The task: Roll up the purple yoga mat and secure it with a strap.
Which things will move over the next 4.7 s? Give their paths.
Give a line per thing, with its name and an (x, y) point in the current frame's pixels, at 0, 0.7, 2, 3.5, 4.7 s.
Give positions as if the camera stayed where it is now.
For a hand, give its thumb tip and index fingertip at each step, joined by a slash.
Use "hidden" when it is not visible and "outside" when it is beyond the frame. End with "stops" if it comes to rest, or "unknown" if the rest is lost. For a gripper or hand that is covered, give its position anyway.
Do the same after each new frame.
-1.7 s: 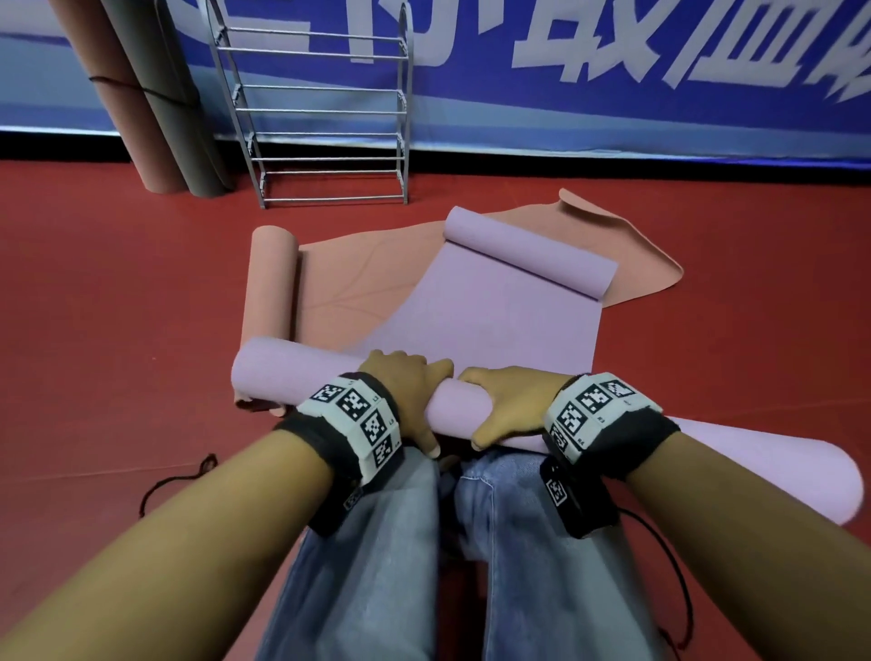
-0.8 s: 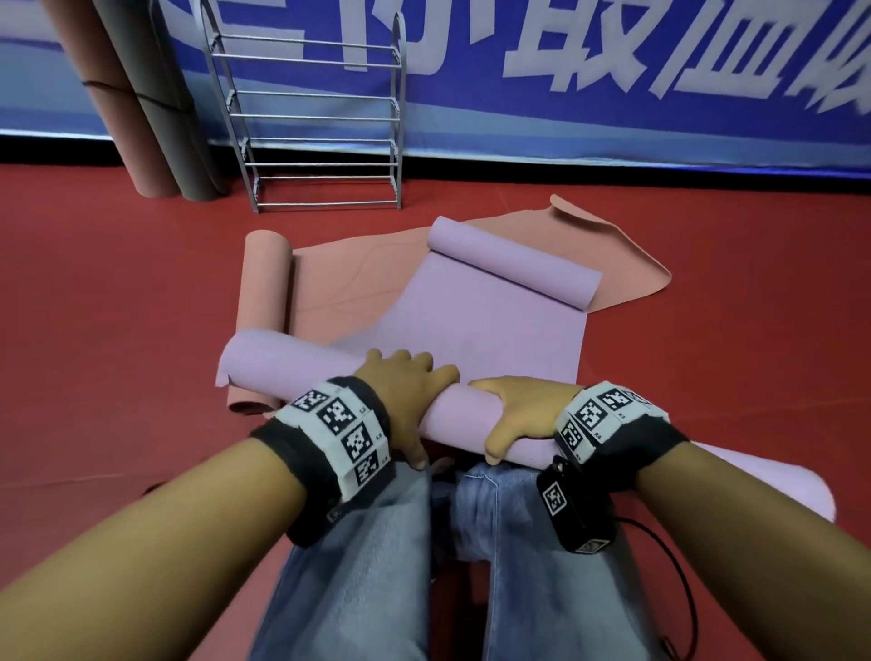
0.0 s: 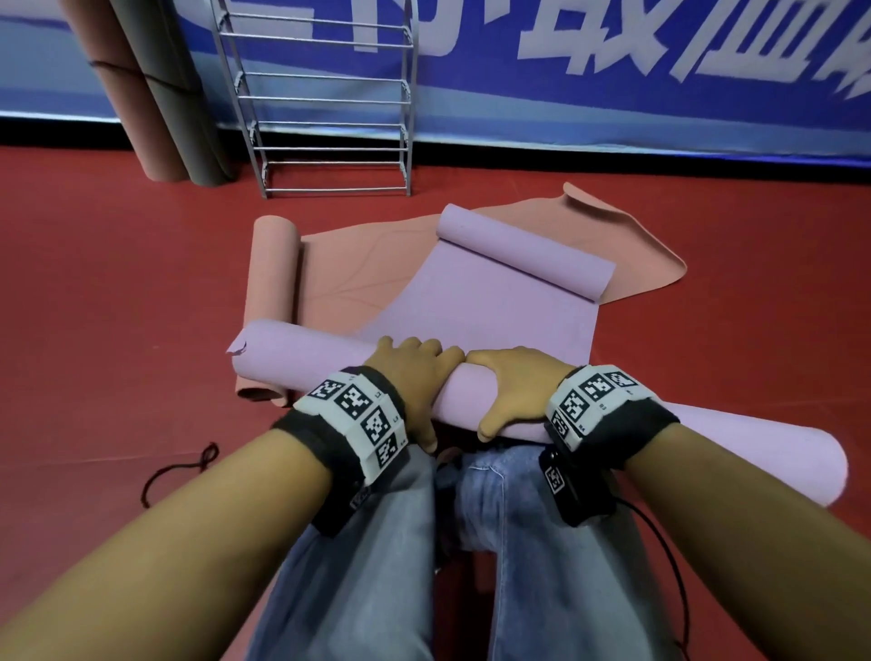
purple yoga mat: (470, 391) (465, 392) (467, 406) (426, 392) (441, 381)
left hand: (429, 450)/(454, 364) (433, 435)/(444, 382) (425, 447)/(445, 395) (392, 438)/(397, 376) (396, 415)/(422, 367)
right hand: (476, 438)/(459, 377) (485, 435)/(465, 366) (476, 469)/(458, 380) (438, 437)/(417, 370) (463, 423)/(426, 358)

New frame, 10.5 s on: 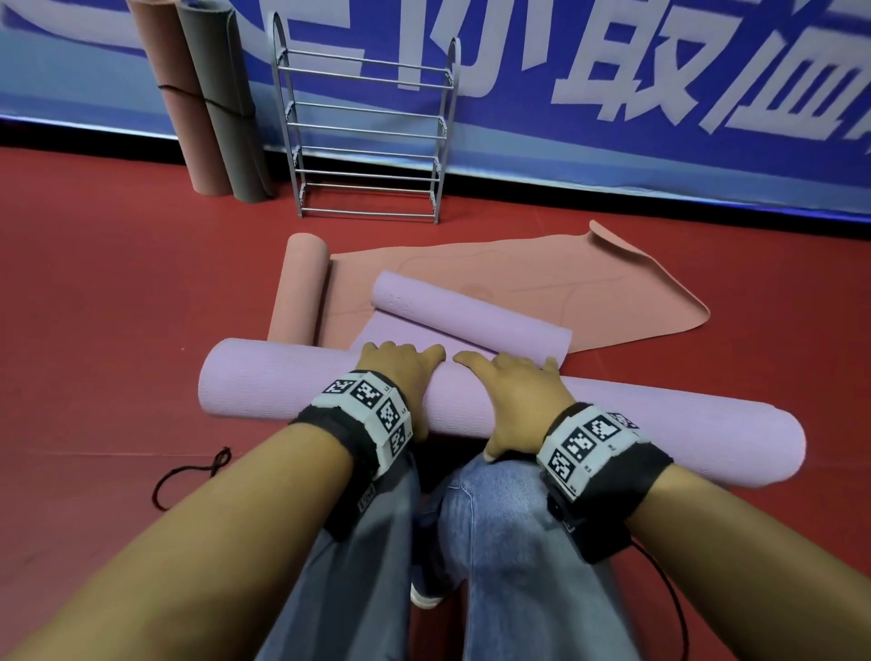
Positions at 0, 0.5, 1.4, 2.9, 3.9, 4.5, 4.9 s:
purple yoga mat: (463, 397) (468, 398) (468, 408) (457, 399) (473, 394) (473, 416) (467, 417)
left hand: (419, 435)/(432, 367) (427, 434)/(438, 379) (427, 465)/(438, 388) (425, 440)/(443, 360) (430, 433)/(437, 367) (428, 458)/(441, 386) (401, 484)/(424, 380)
right hand: (483, 459)/(458, 353) (498, 442)/(463, 369) (494, 468)/(463, 355) (475, 447)/(453, 357) (510, 440)/(469, 360) (524, 472)/(472, 400) (513, 475)/(457, 391)

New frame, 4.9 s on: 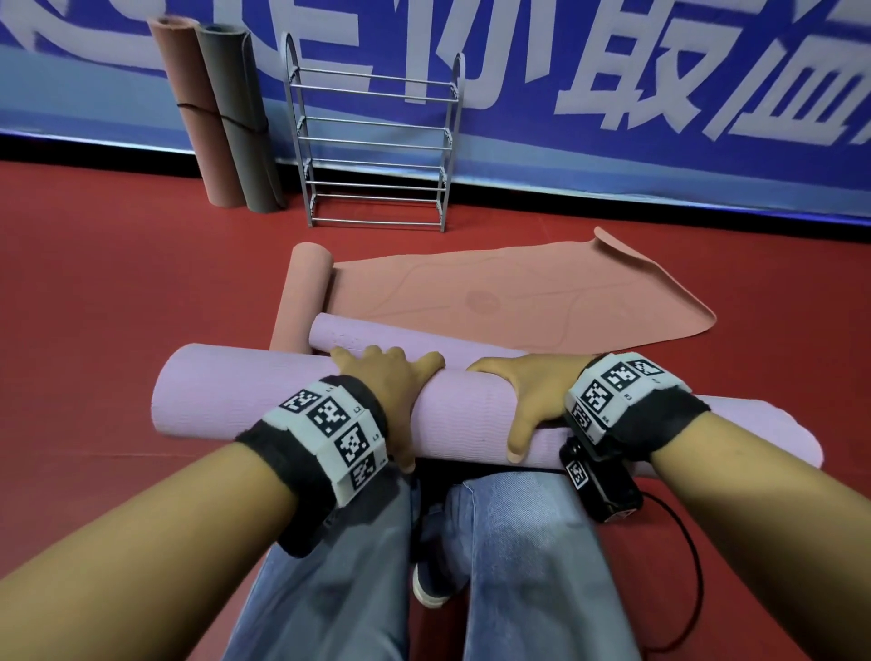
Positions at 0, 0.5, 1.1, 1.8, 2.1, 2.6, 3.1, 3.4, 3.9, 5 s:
purple yoga mat: (467, 413) (467, 406) (465, 399) (460, 393) (466, 395) (470, 414) (464, 403) (462, 399) (464, 396) (467, 393)
left hand: (405, 475)/(426, 378) (412, 455)/(432, 387) (419, 447)/(435, 371) (409, 439)/(432, 353) (413, 431)/(433, 362) (416, 459)/(438, 390) (418, 439)/(441, 365) (412, 461)/(425, 364) (413, 442)/(429, 363) (407, 431)/(431, 367)
right hand: (509, 465)/(458, 389) (489, 464)/(464, 362) (486, 452)/(469, 351) (482, 441)/(458, 353) (501, 434)/(460, 358) (506, 460)/(458, 361) (490, 462)/(451, 360) (487, 449)/(452, 350) (494, 451)/(468, 352) (504, 438)/(472, 352)

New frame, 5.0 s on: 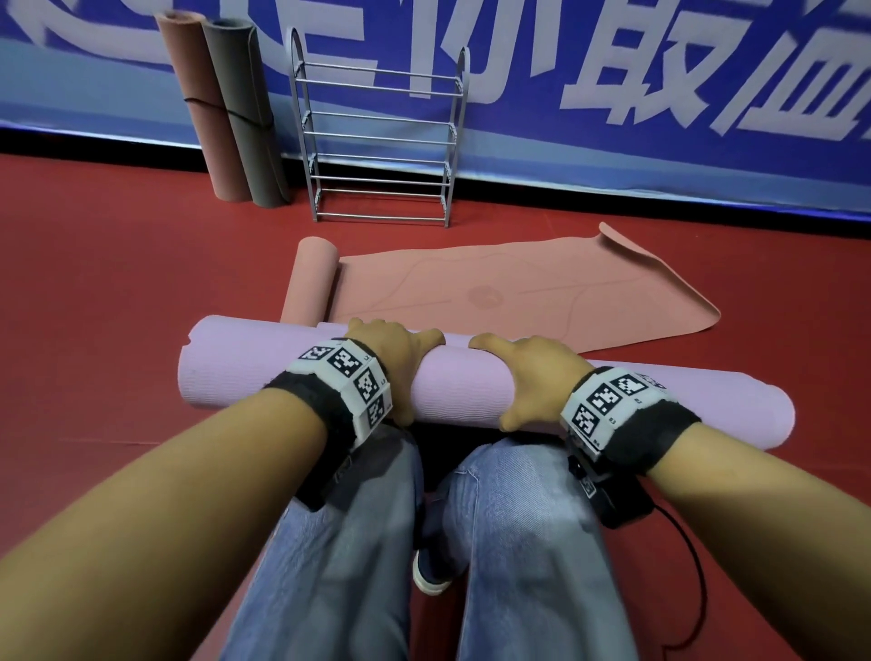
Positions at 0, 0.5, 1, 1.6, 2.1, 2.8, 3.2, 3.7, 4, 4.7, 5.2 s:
purple yoga mat: (465, 383) (467, 412) (466, 406) (459, 393) (460, 386) (465, 390) (471, 411) (461, 400) (461, 390) (459, 382) (460, 381)
left hand: (406, 418)/(430, 357) (404, 444)/(432, 383) (408, 462)/(441, 367) (412, 442)/(443, 353) (417, 433)/(433, 349) (424, 433)/(445, 360) (425, 454)/(446, 387) (398, 459)/(429, 360) (415, 442)/(442, 358) (412, 430)/(436, 338) (415, 423)/(436, 354)
right hand: (501, 427)/(471, 343) (524, 461)/(469, 382) (502, 456)/(464, 368) (477, 447)/(464, 347) (468, 432)/(459, 334) (492, 439)/(467, 344) (507, 461)/(467, 372) (493, 443)/(463, 335) (487, 453)/(457, 336) (475, 438)/(454, 327) (490, 431)/(456, 331)

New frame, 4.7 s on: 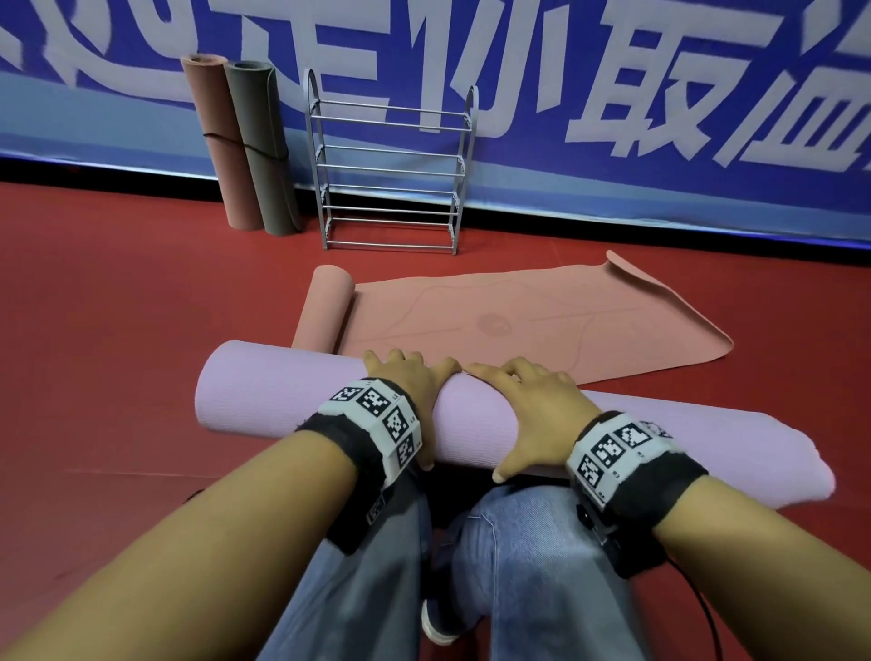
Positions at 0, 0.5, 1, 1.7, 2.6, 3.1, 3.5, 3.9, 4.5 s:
purple yoga mat: (476, 420) (478, 419) (489, 455) (476, 427) (466, 414) (470, 413) (484, 407) (474, 440) (472, 422)
left hand: (429, 471)/(452, 374) (432, 464)/(453, 391) (435, 494)/(459, 416) (422, 474)/(453, 393) (418, 462)/(449, 358) (421, 455)/(454, 366) (433, 447)/(463, 365) (420, 491)/(464, 381) (426, 464)/(458, 386)
right hand: (494, 480)/(470, 362) (510, 472)/(473, 366) (542, 515)/(471, 397) (506, 500)/(476, 370) (489, 469)/(461, 358) (499, 464)/(470, 358) (519, 466)/(474, 350) (518, 494)/(465, 385) (493, 489)/(465, 362)

